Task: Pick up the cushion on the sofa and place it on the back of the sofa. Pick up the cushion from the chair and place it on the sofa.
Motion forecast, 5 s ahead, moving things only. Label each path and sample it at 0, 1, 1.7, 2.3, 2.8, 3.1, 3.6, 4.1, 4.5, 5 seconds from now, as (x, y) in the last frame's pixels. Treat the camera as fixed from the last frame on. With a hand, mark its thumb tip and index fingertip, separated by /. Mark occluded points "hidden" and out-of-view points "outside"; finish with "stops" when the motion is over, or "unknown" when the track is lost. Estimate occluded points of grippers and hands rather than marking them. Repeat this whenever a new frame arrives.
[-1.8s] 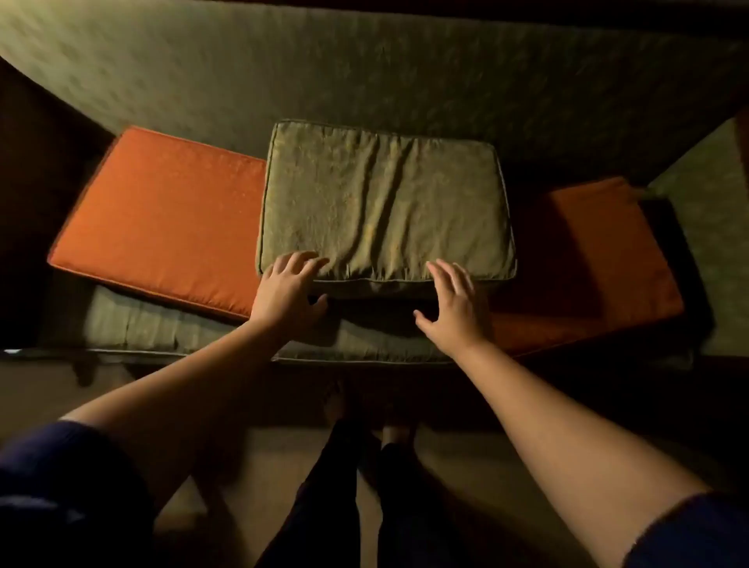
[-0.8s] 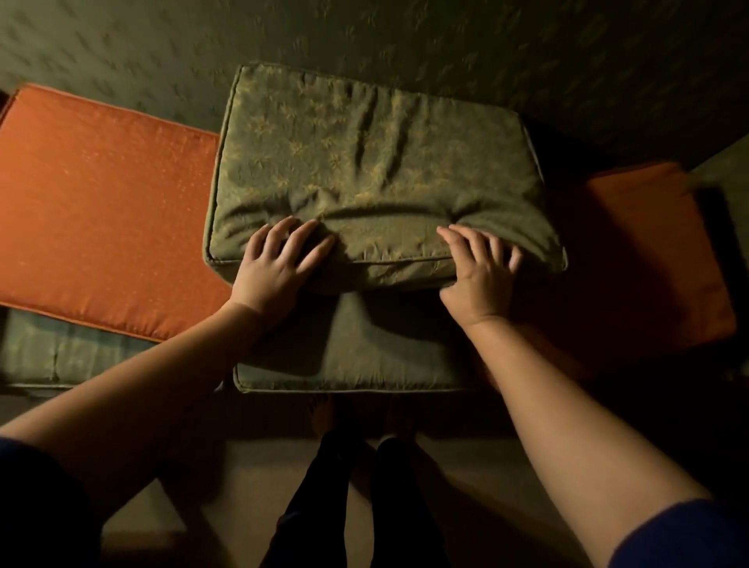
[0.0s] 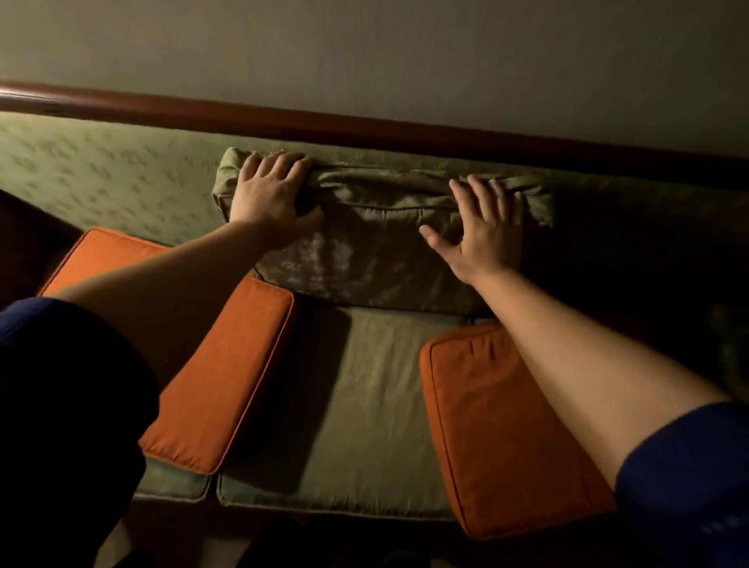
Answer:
green patterned cushion: (380, 237) (406, 208) stops
left hand: (322, 212)/(309, 162) (265, 248)/(259, 205) outside outside outside outside outside outside outside unknown
right hand: (430, 223)/(456, 187) (346, 248)/(364, 205) outside outside outside outside outside outside outside unknown

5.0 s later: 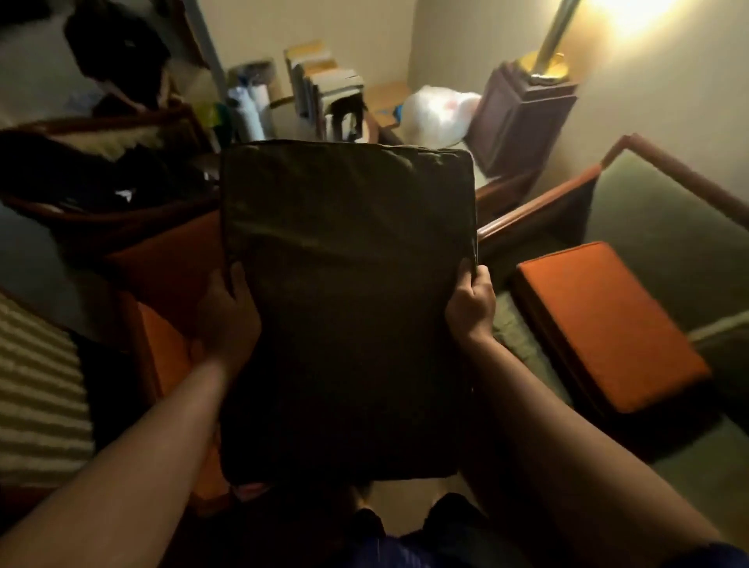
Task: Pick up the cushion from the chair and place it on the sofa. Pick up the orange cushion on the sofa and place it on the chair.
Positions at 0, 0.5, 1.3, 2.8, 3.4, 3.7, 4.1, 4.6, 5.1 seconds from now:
green patterned cushion: (349, 307) (641, 385) outside (725, 497) stops
orange cushion: (609, 328) (609, 328) (609, 328) (609, 328) (592, 329) (596, 329) (619, 322) (616, 312) (620, 313)
left hand: (235, 263)/(238, 268) (613, 298)/(591, 318) outside (673, 344)/(659, 337) (630, 279)/(629, 270) (637, 287)/(636, 275) (669, 291)/(679, 281) (659, 282)/(652, 270) (626, 283)/(629, 265)
right hand: (470, 260)/(458, 277) outside outside (740, 371)/(748, 367) (646, 295)/(656, 308) (643, 294)/(654, 310) (666, 296)/(684, 313) (681, 323)/(697, 334) (680, 341)/(697, 329)

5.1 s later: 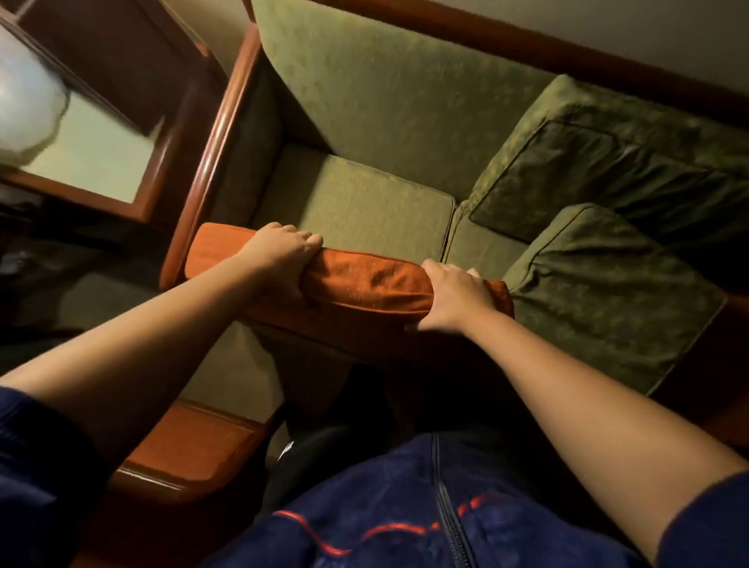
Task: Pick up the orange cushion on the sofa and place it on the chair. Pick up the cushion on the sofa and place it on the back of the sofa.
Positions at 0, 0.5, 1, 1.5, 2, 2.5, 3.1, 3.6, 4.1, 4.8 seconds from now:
orange cushion: (357, 293) (379, 402) outside outside outside outside outside outside outside hidden
left hand: (309, 310)/(312, 256) (318, 435)/(287, 383) outside outside outside outside outside outside outside outside
right hand: (407, 330)/(426, 282) (456, 369)/(449, 305) outside outside outside outside outside outside outside outside

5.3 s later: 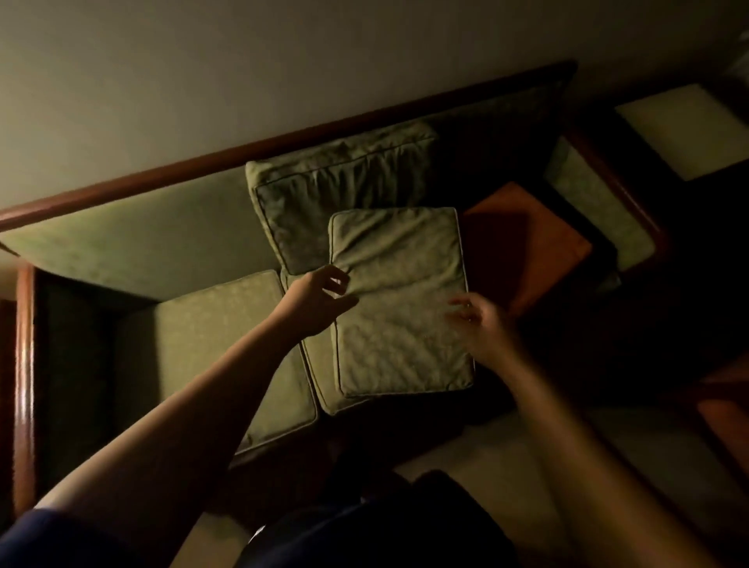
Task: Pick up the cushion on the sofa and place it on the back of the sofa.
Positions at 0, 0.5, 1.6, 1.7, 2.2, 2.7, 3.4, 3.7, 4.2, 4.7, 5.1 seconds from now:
green patterned cushion: (400, 301) (404, 286) (402, 280) (397, 275) (388, 288) (315, 267) (132, 255) (137, 239) (133, 237) (184, 261) (184, 261)
left hand: (358, 300)/(349, 283) (361, 257)/(333, 255) (381, 289)/(365, 285) (386, 280)/(369, 275) (389, 301)/(345, 271) (294, 299)/(266, 258) (90, 276)/(78, 238) (98, 245)/(82, 210) (105, 240)/(74, 200) (229, 267)/(225, 244) (442, 284)/(434, 262)
right hand: (437, 316)/(442, 305) (442, 255)/(462, 252) (370, 245)/(338, 225) (382, 238)/(343, 217) (414, 260)/(394, 242) (366, 255)/(348, 219) (171, 256)/(172, 218) (170, 231)/(171, 190) (175, 226)/(170, 182) (282, 260)/(293, 256) (494, 312)/(494, 303)

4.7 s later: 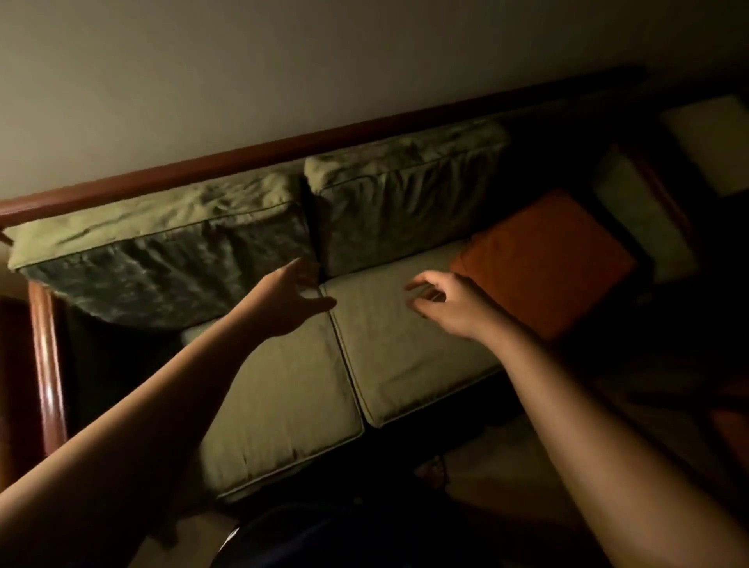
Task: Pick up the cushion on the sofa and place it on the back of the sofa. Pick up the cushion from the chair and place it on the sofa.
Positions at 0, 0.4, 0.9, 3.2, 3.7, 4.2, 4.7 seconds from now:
left hand: (335, 305)/(322, 272) (591, 342)/(570, 311) outside unknown
right hand: (404, 303)/(404, 293) (650, 377)/(644, 365) outside unknown

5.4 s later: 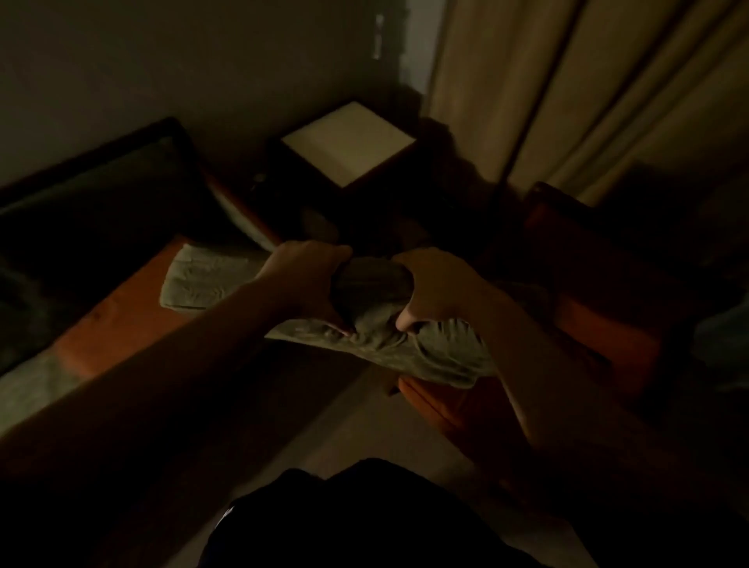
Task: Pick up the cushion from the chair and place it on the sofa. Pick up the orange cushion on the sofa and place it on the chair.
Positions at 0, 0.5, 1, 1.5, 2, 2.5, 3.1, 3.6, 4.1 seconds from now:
orange cushion: (129, 322) (129, 322) (129, 322) (129, 322) (129, 322) (129, 322) (129, 322) (148, 307) (89, 265)
green patterned cushion: (363, 310) (147, 385) outside outside outside outside stops
left hand: (357, 337)/(349, 273) (24, 448)/outside outside outside outside outside (120, 347)/(108, 331) (161, 377)/(160, 364) (39, 295)/(37, 296)
right hand: (396, 329)/(387, 285) (77, 409)/(62, 374) outside outside outside (65, 324)/(77, 313) (152, 322)/(142, 310) (203, 331)/(190, 329) (94, 253)/(91, 253)

